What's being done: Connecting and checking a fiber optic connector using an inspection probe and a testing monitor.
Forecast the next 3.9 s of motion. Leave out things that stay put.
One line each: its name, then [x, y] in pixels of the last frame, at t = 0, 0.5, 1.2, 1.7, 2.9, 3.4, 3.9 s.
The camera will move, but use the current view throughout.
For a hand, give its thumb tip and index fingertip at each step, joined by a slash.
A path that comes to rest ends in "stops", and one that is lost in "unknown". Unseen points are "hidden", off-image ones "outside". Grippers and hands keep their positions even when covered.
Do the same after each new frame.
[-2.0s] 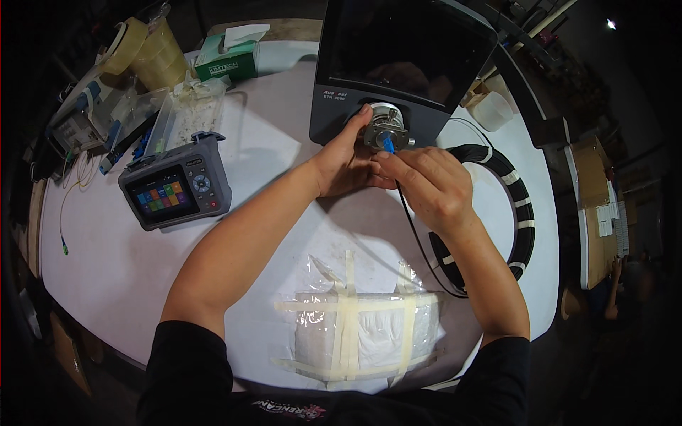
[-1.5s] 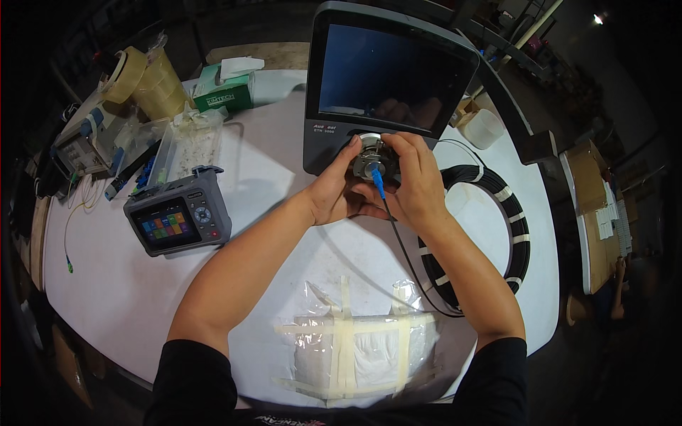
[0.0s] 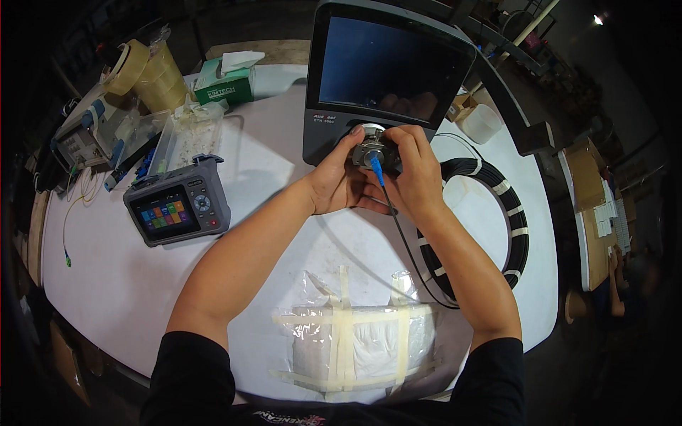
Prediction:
left hand: [353, 123]/[393, 160] [356, 126]/[396, 157] [358, 124]/[397, 162] [359, 127]/[397, 160] [355, 123]/[400, 172] [352, 125]/[395, 170] [346, 134]/[346, 158]
right hand: [378, 167]/[385, 133] [376, 170]/[385, 134] [384, 170]/[385, 134] [381, 172]/[388, 136] [401, 155]/[400, 159] stops

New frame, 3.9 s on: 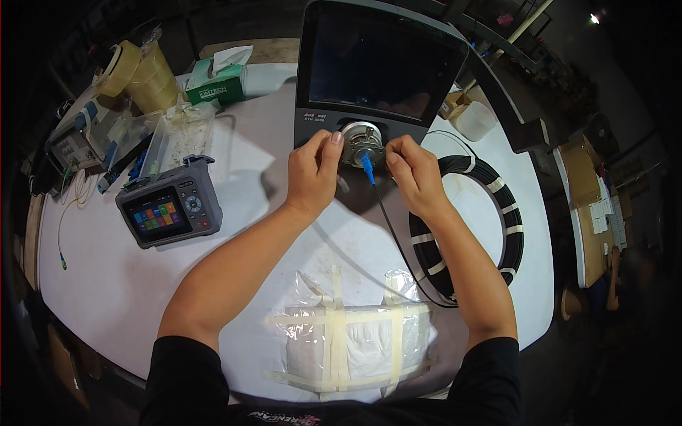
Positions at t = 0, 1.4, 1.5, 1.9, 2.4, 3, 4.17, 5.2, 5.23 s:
left hand: [338, 133]/[339, 157] [370, 161]/[366, 129] [364, 157]/[362, 129] [357, 145]/[360, 132] [356, 147]/[358, 135] [339, 129]/[375, 159] stops
right hand: [391, 151]/[390, 160] [379, 174]/[379, 134] [377, 175]/[381, 131] [373, 165]/[379, 131] [377, 165]/[380, 132] [374, 168]/[372, 124] stops

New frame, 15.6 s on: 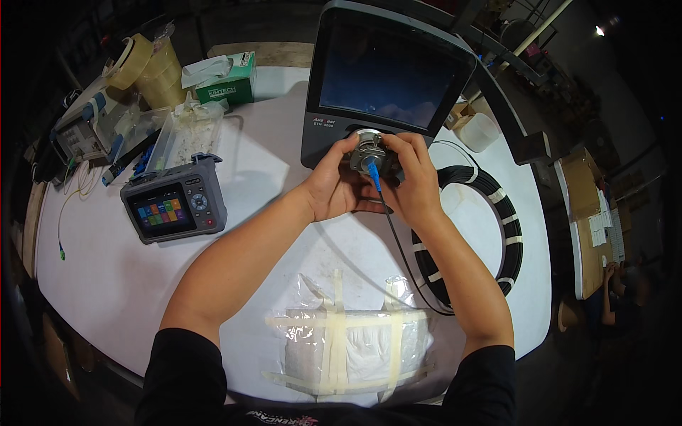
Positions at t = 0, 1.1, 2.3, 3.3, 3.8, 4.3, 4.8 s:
left hand: [353, 132]/[387, 155] [355, 128]/[389, 162] [355, 133]/[389, 156] [355, 129]/[389, 158] [353, 138]/[386, 161] [350, 135]/[371, 178] [369, 164]/[369, 138]

